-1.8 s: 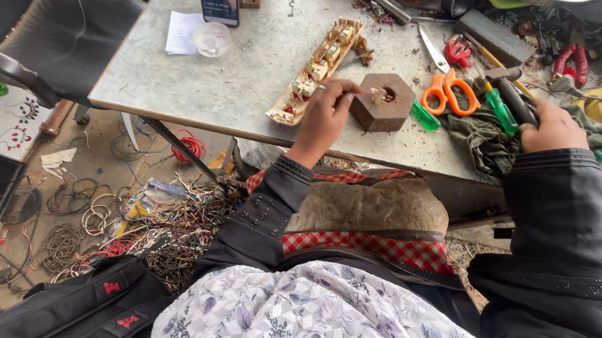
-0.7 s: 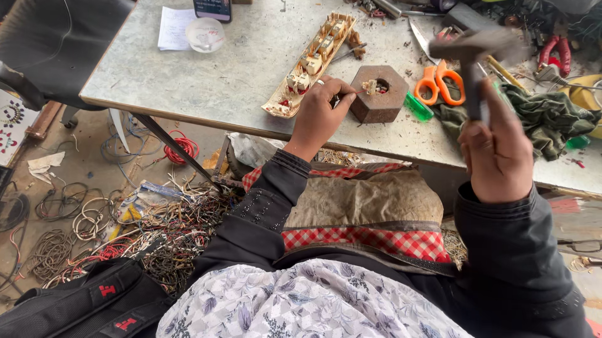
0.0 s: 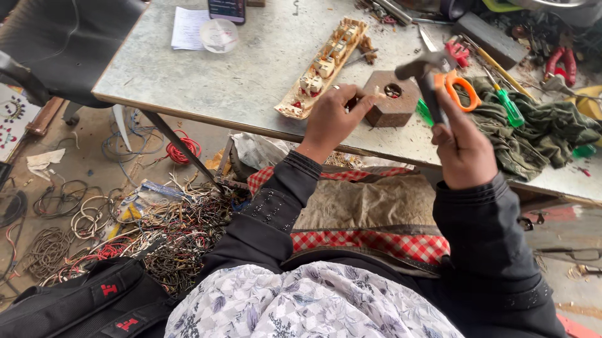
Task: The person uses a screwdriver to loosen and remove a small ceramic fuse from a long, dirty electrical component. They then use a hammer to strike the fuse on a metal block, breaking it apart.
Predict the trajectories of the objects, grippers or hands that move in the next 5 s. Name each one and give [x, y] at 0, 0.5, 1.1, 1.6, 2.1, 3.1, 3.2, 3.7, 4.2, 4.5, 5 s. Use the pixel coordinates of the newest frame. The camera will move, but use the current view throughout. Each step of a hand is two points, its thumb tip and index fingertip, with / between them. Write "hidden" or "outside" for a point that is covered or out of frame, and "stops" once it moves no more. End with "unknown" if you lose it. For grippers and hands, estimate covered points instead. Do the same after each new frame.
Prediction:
claw hammer with dark handle: [430, 92] [427, 105] [422, 105] [402, 112] [414, 106] [443, 94] [451, 90] [466, 82] [415, 113] [418, 111] [415, 104]
small ceramic fuse: [378, 94] [385, 99] [386, 96] [380, 99] [387, 99] [384, 99] [383, 98] [378, 104] [375, 111] [379, 95] [383, 94]
left hand: [374, 98]/[363, 99] [378, 107]/[377, 95] [374, 107]/[378, 93] [373, 106]/[375, 92] [373, 104]/[376, 95] [371, 104]/[372, 94] [370, 103]/[371, 95] [368, 101]/[372, 95] [374, 100]/[369, 95] [368, 91]/[358, 93] [369, 97]/[361, 97]
right hand: [440, 130]/[444, 89] [437, 140]/[442, 105] [433, 140]/[436, 105] [412, 145]/[408, 111] [426, 143]/[425, 103] [447, 143]/[452, 105] [454, 144]/[463, 103] [459, 137]/[483, 96] [418, 148]/[427, 113] [419, 149]/[427, 112] [415, 137]/[419, 102]

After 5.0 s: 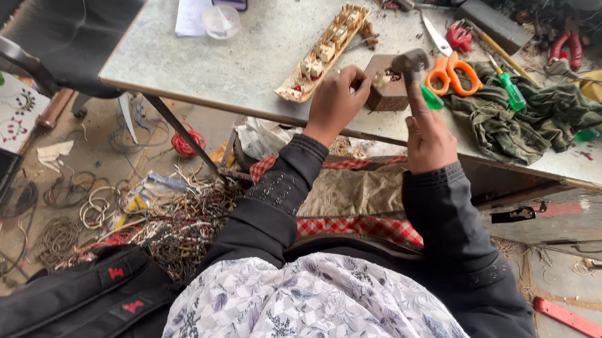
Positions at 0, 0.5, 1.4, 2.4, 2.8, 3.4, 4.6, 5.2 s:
claw hammer with dark handle: [414, 86] [400, 92] [412, 77] [439, 93] [439, 99] stops
small ceramic fuse: [382, 79] [372, 70] [378, 71] [362, 59] [367, 43] [381, 71] [379, 77] [373, 78]
long dirty cream electrical strip: [324, 53] [324, 53] [324, 53] [324, 53] [312, 48] stops
left hand: [369, 82]/[360, 83] [368, 85]/[363, 83] [368, 84]/[361, 81] [348, 71]/[353, 65] [350, 60]/[369, 48] [380, 79]/[386, 63] [377, 85]/[386, 68] [376, 82]/[379, 73]
right hand: [414, 120]/[417, 84] [404, 125]/[406, 87] [414, 108]/[416, 69] [437, 126]/[453, 90] [436, 130]/[449, 99] [437, 131]/[450, 99] [433, 135]/[448, 101] [433, 136]/[449, 102]

